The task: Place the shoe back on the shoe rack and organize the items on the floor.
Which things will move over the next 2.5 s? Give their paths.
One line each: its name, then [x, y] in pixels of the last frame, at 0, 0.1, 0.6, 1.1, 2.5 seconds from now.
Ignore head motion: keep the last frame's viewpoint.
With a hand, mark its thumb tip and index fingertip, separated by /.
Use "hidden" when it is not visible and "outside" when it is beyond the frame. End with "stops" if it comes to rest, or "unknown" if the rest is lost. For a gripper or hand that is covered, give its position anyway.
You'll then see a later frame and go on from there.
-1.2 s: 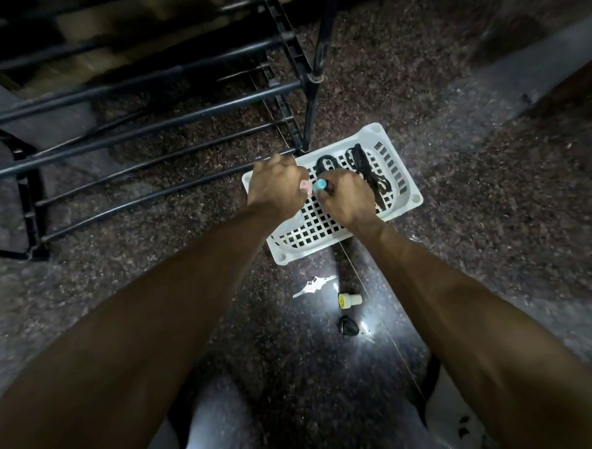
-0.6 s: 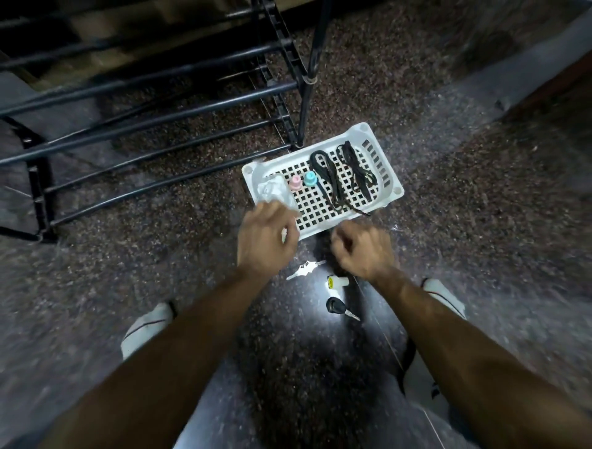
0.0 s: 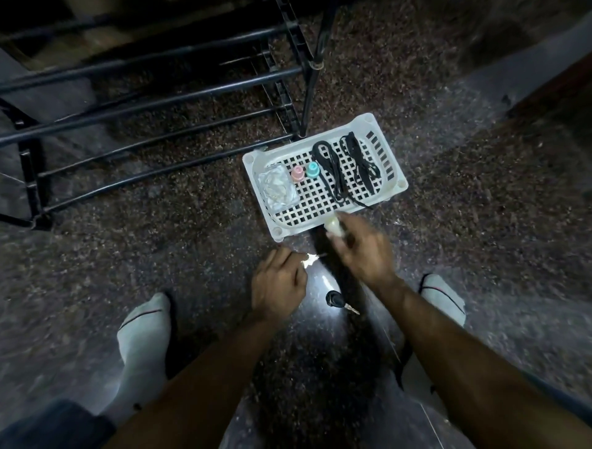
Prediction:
small white-capped yellow bottle: [334, 225] [332, 199] [305, 187] stops
silver keys: [311, 260] [311, 260] [311, 260] [316, 258] [308, 211]
black-headed key: [338, 301] [338, 301] [338, 301] [327, 297] [322, 203]
left hand: [299, 268]/[304, 260] [298, 260]/[304, 251] [287, 261]/[293, 232] [307, 272]/[310, 253] [302, 206]/[305, 206]
right hand: [331, 232]/[335, 212] [330, 205]/[337, 189] [303, 189]/[305, 177] [323, 293]/[332, 271] [325, 194]/[330, 194]

